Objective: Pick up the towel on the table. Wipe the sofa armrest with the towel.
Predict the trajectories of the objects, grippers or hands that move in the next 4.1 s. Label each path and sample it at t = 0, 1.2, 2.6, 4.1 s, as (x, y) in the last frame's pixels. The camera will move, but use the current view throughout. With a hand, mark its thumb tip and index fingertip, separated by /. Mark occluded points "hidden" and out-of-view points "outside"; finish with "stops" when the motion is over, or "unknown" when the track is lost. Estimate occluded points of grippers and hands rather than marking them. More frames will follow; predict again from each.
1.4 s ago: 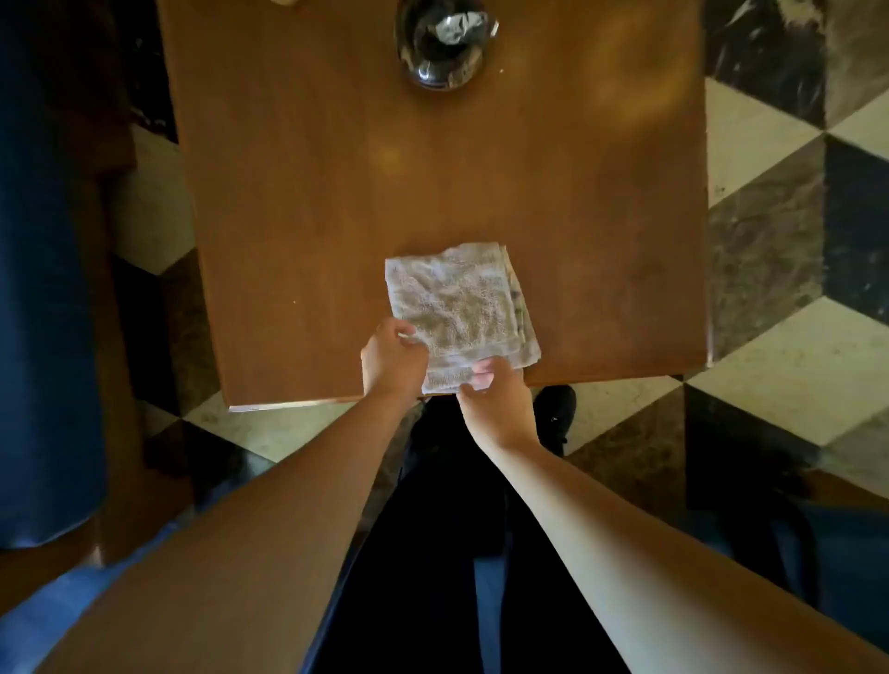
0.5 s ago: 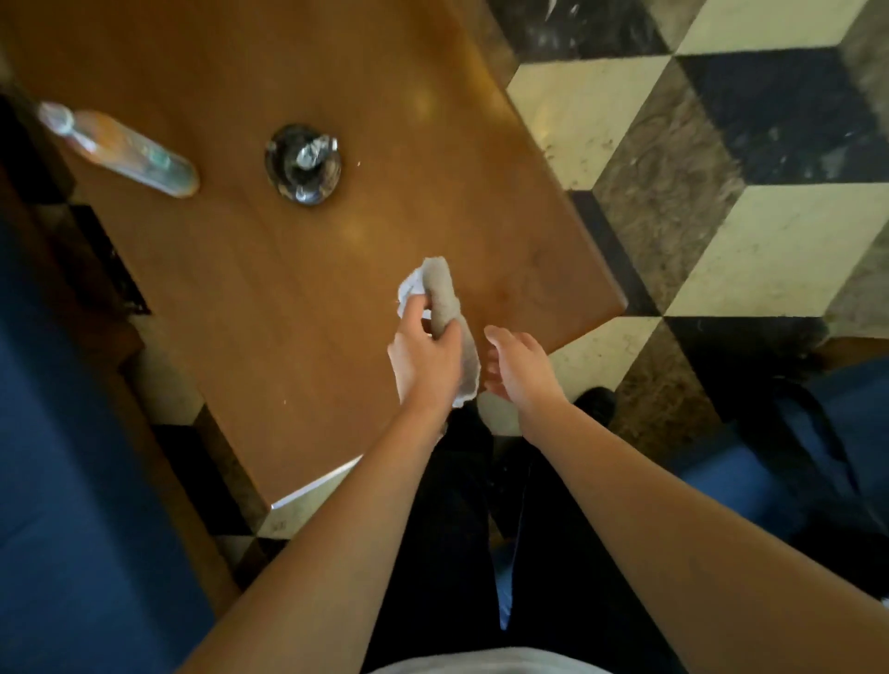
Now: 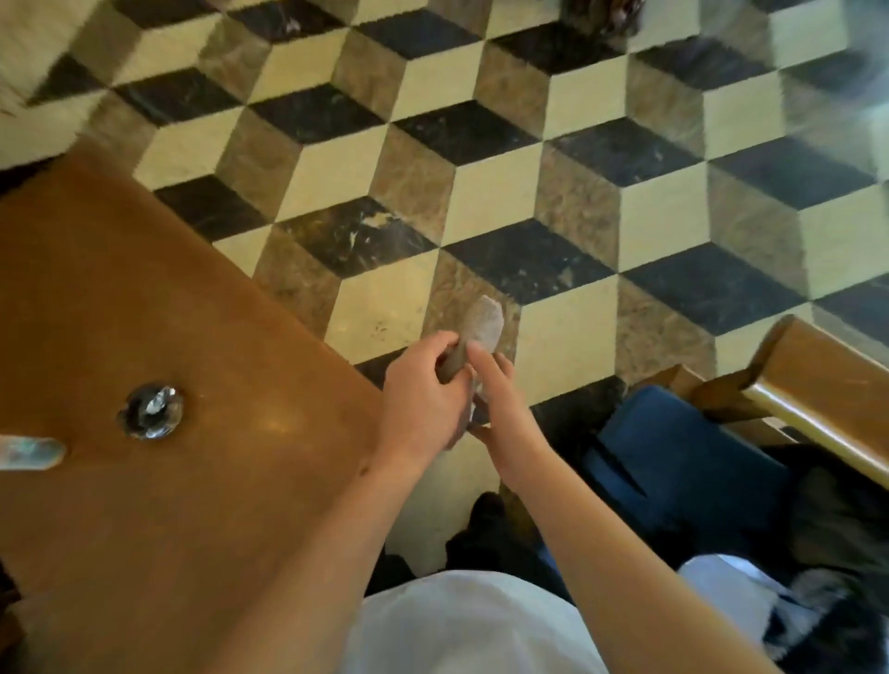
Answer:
light grey folded towel: (475, 347) (827, 174) outside (830, 362)
left hand: (474, 359)/(467, 338) outside/(834, 174) outside outside
right hand: (464, 337)/(485, 345) outside/(874, 174) outside (856, 385)/(814, 384)

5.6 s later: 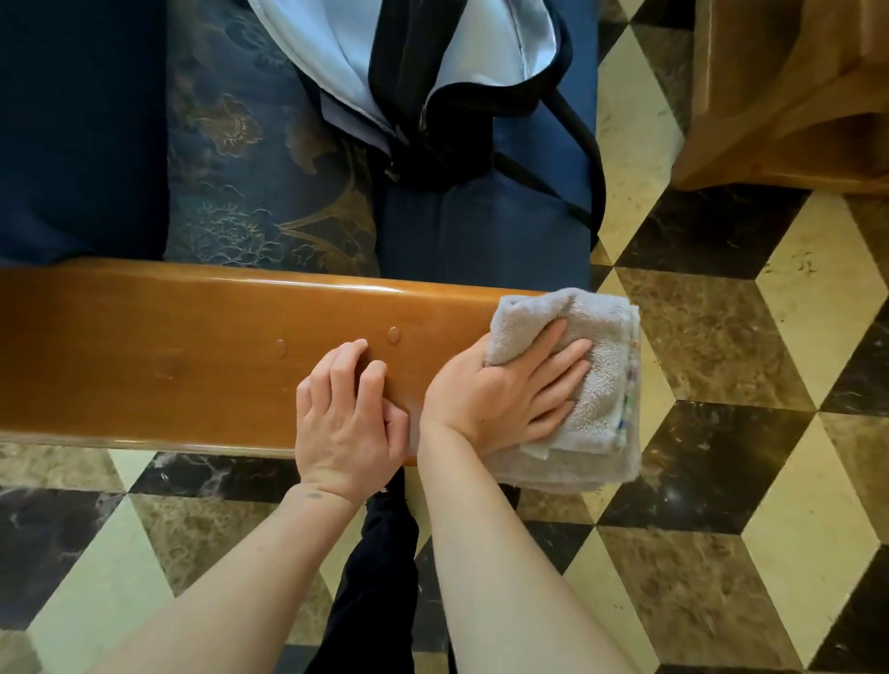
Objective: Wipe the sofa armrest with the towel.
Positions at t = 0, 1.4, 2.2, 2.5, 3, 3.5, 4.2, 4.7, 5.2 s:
light grey folded towel: (569, 389) (590, 349) (511, 354) (451, 344) (448, 404) (414, 350) (359, 354) (281, 348) (329, 341)
left hand: (391, 397)/(376, 365) (390, 402)/(375, 367) (398, 397)/(377, 360) (260, 377)/(248, 340) (227, 361)/(224, 308) (226, 344)/(228, 294) (89, 342)/(78, 294) (94, 344)/(79, 294) (99, 341)/(83, 291)
right hand: (503, 331)/(558, 321) (525, 331)/(581, 284) (436, 326)/(494, 294) (372, 323)/(424, 275) (395, 460)/(405, 394) (332, 349)/(378, 288) (288, 323)/(350, 292) (205, 355)/(246, 297) (278, 368)/(298, 309)

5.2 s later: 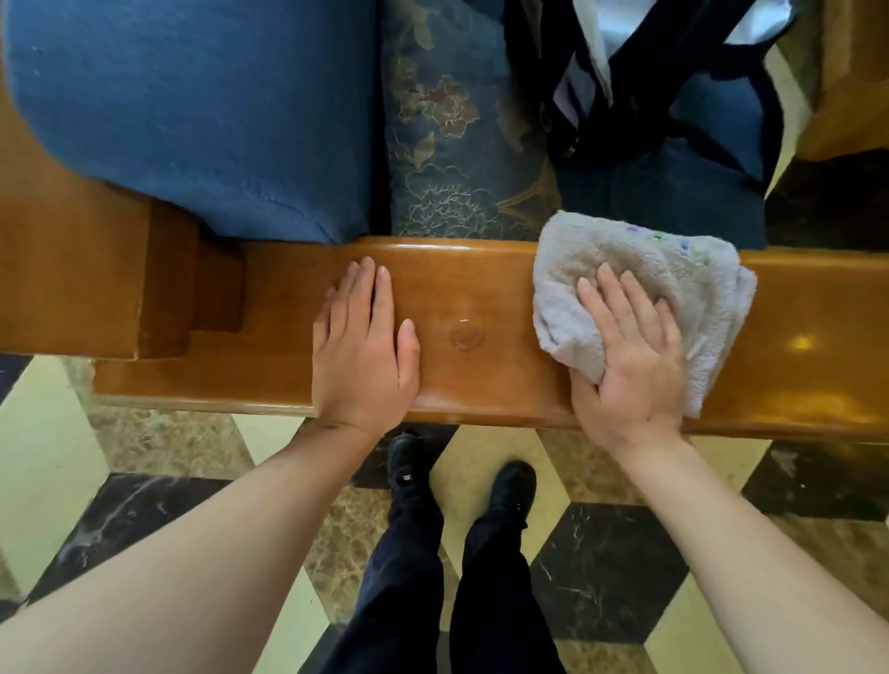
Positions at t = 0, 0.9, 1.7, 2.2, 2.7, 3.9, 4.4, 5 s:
light grey folded towel: (642, 306) (563, 331) (546, 335) (491, 327) (366, 337) (632, 334) (875, 340) (751, 354)
left hand: (400, 315)/(374, 268) (373, 314)/(363, 268) (378, 319)/(377, 285) (275, 360)/(285, 318) (236, 392)/(235, 351) (560, 390)/(545, 324) (753, 383)/(758, 317) (538, 414)/(531, 359)
right hand: (575, 337)/(594, 276) (553, 404)/(522, 345) (516, 401)/(503, 339) (408, 384)/(443, 302) (308, 419)/(300, 341) (607, 403)/(600, 336) (818, 395)/(836, 329) (653, 387)/(701, 326)

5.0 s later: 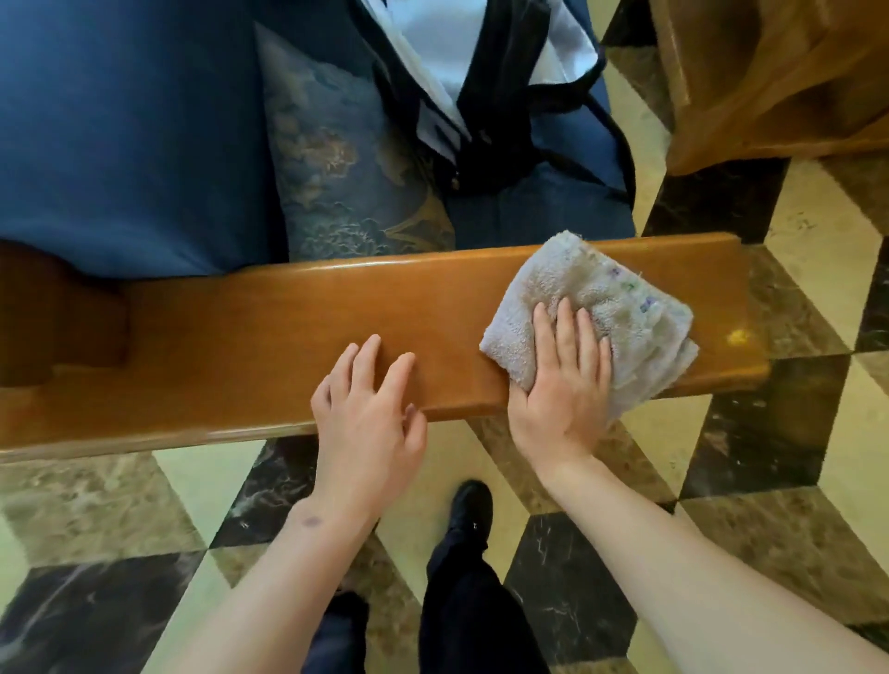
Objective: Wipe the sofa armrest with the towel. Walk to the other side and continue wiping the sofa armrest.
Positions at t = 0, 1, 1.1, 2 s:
light grey folded towel: (590, 322) outside outside hidden
left hand: (420, 403)/(409, 355) outside outside unknown
right hand: (520, 364)/(551, 305) outside unknown

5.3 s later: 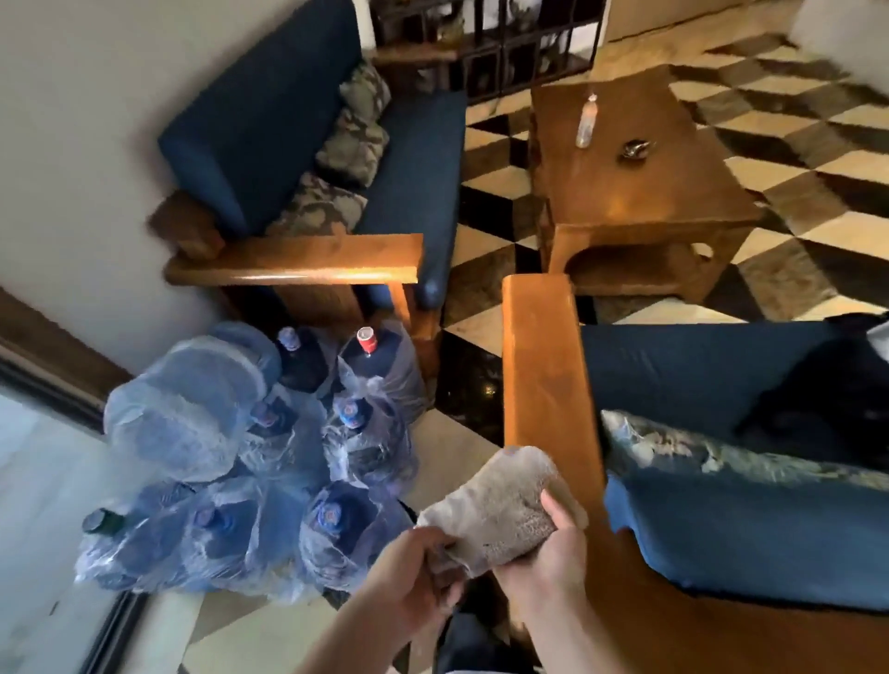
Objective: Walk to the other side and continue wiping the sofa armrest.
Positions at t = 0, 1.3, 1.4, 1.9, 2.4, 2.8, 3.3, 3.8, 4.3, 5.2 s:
light grey folded towel: (497, 510) (501, 484) (525, 474) (556, 480) (550, 469) (554, 505) (557, 459) (568, 462) (577, 421) (546, 399)
left hand: (454, 551)/(457, 544) (523, 401)/(532, 404) (522, 411)/(543, 412) (548, 419)/(599, 424) (519, 417)/(594, 423) (511, 425)/(594, 425) (515, 401)/(582, 396) (512, 378)/(577, 354) (513, 375)/(577, 349) (510, 369)/(547, 344)
right hand: (533, 485)/(501, 475) (509, 475)/(510, 485) (542, 471)/(540, 479) (569, 442)/(587, 483) (506, 440)/(554, 435) (534, 476)/(567, 509) (520, 436)/(564, 434) (570, 428)/(589, 465) (580, 391)/(601, 421) (505, 392)/(535, 378)

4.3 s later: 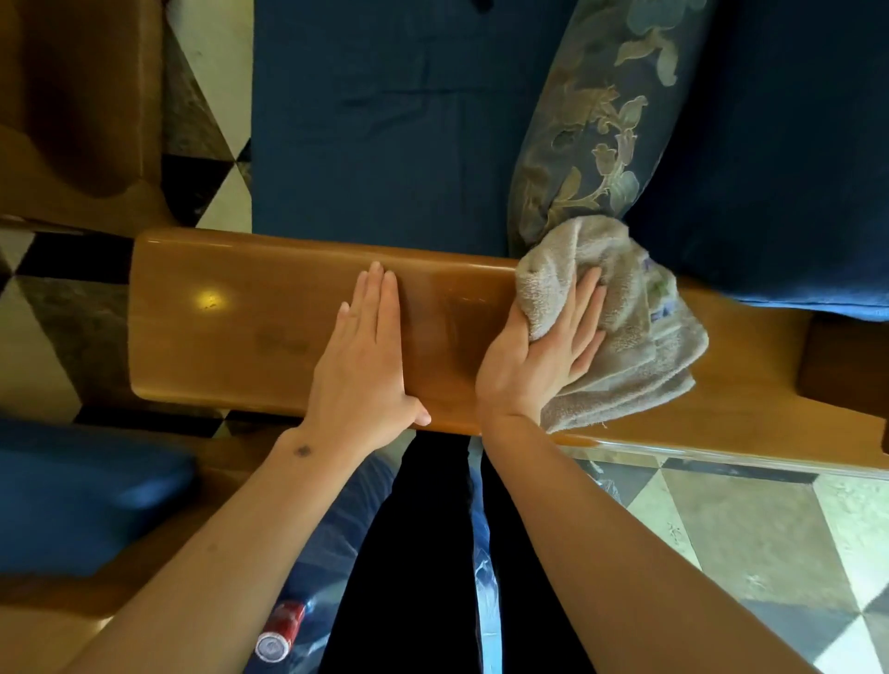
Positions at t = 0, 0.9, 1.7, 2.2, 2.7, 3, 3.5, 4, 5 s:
light grey folded towel: (608, 324) (499, 354) (638, 369) (490, 355) (576, 355) (500, 345) (525, 331) (521, 321) (542, 340)
grey floral throw pillow: (604, 104) (604, 104) (604, 104) (604, 104) (604, 104) (604, 104) (604, 104) (467, 53) outside
left hand: (441, 417)/(389, 269) (424, 422)/(359, 329) (426, 420)/(370, 331) (421, 424)/(364, 322) (429, 411)/(360, 322) (380, 281)/(346, 225) (395, 174)/(378, 181) (383, 154)/(371, 199) (626, 208)/(625, 188)
right hand: (532, 299)/(589, 262) (479, 436)/(452, 372) (534, 357)/(607, 326) (483, 431)/(450, 373) (461, 342)/(532, 306) (488, 434)/(457, 363) (451, 385)/(478, 309) (447, 371)/(481, 295) (439, 377)/(465, 310)

